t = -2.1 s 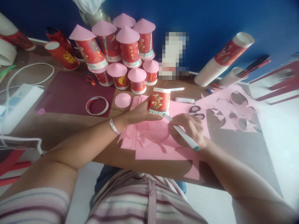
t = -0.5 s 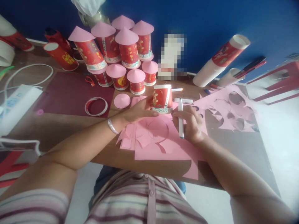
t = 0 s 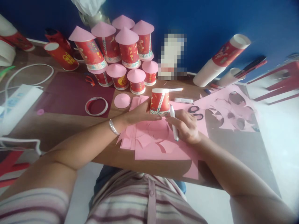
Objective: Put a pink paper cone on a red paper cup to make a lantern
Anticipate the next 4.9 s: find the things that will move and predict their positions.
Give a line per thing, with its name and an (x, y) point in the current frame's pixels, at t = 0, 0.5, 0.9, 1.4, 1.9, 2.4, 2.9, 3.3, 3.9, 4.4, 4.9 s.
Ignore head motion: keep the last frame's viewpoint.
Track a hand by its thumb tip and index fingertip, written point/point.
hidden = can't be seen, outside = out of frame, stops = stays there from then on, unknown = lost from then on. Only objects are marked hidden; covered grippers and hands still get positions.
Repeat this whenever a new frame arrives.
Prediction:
white marker with green end: (174, 123) (183, 131) (181, 132) (180, 131) (178, 130) (178, 130) (178, 131) (179, 131) (177, 131) (178, 130) (180, 129)
right hand: (173, 120)/(165, 120) (171, 124)/(166, 118) (170, 122)/(169, 122) (169, 122)/(169, 123) (169, 122)/(169, 123) (169, 122)/(168, 122) (169, 122)/(168, 123) (169, 123)/(168, 123) (168, 124)/(167, 124) (168, 123)/(167, 122) (171, 120)/(169, 120)

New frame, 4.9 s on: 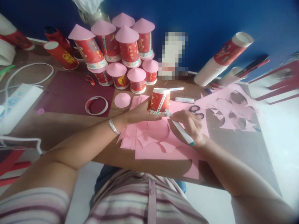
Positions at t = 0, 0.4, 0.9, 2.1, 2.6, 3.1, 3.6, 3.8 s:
white marker with green end: (180, 129) (180, 129) (179, 130) (179, 132) (183, 126) (180, 132) (181, 132) (185, 134)
right hand: (171, 120)/(170, 120) (171, 120)/(171, 122) (170, 121)/(169, 123) (169, 123)/(168, 126) (170, 120)/(170, 122) (170, 123)/(169, 126) (172, 123)/(170, 126) (173, 123)/(172, 127)

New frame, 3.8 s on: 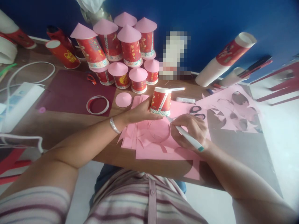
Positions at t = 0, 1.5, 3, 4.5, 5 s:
white marker with green end: (186, 134) (187, 130) (182, 119) (184, 130) (183, 127)
left hand: (166, 118)/(165, 107) (165, 118)/(166, 104) (163, 118)/(167, 102) (167, 116)/(166, 98) (165, 112)/(168, 97)
right hand: (174, 123)/(173, 127) (176, 119)/(175, 121) (174, 114)/(173, 116) (173, 120)/(170, 116) (177, 123)/(170, 121)

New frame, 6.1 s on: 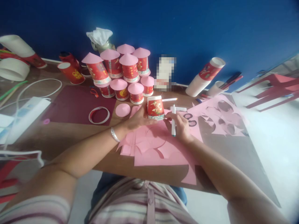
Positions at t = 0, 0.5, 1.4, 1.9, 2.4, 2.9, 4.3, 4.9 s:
white marker with green end: (173, 121) (174, 121) (174, 121) (171, 125) (170, 126) (176, 120) (181, 118) (181, 130)
left hand: (158, 122)/(159, 105) (159, 123)/(160, 103) (151, 108)/(155, 103) (151, 107)/(160, 108) (151, 108)/(160, 106) (147, 104)/(158, 106) (156, 117)/(158, 111) (157, 118)/(159, 112)
right hand: (167, 119)/(165, 118) (168, 118)/(166, 121) (168, 119)/(165, 118) (165, 123)/(162, 124) (164, 123)/(162, 124) (168, 118)/(166, 112) (173, 113)/(174, 114) (169, 119)/(170, 120)

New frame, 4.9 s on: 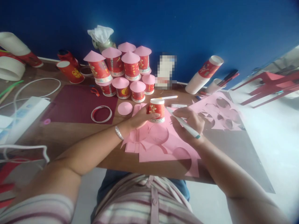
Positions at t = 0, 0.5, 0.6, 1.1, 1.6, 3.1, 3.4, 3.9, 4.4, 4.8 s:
white marker with green end: (185, 124) (171, 123) (172, 123) (167, 127) (167, 126) (178, 117) (179, 119) (174, 128) (167, 127) (166, 127)
right hand: (173, 115)/(174, 116) (163, 117)/(161, 116) (164, 118)/(161, 115) (164, 120)/(156, 119) (166, 119)/(157, 120) (170, 112)/(169, 113) (169, 113)/(168, 114) (167, 120)/(162, 120) (165, 121)/(155, 117) (164, 122)/(155, 118)

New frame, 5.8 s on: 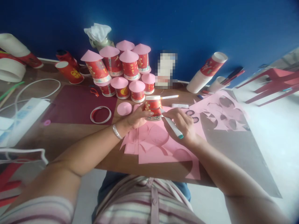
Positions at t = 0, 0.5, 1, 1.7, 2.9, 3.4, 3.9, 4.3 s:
white marker with green end: (172, 125) (175, 123) (183, 116) (182, 116) (168, 128) (170, 127) (180, 121) (180, 117)
left hand: (156, 114)/(158, 109) (154, 113)/(159, 106) (150, 112)/(159, 108) (151, 114)/(158, 109) (159, 119)/(161, 110) (159, 117)/(161, 111) (155, 115)/(159, 109) (154, 115)/(158, 108)
right hand: (168, 119)/(162, 116) (168, 116)/(164, 116) (169, 113)/(169, 113) (169, 113)/(169, 113) (164, 123)/(154, 119) (166, 121)/(157, 118) (169, 114)/(167, 115) (169, 112)/(169, 113)

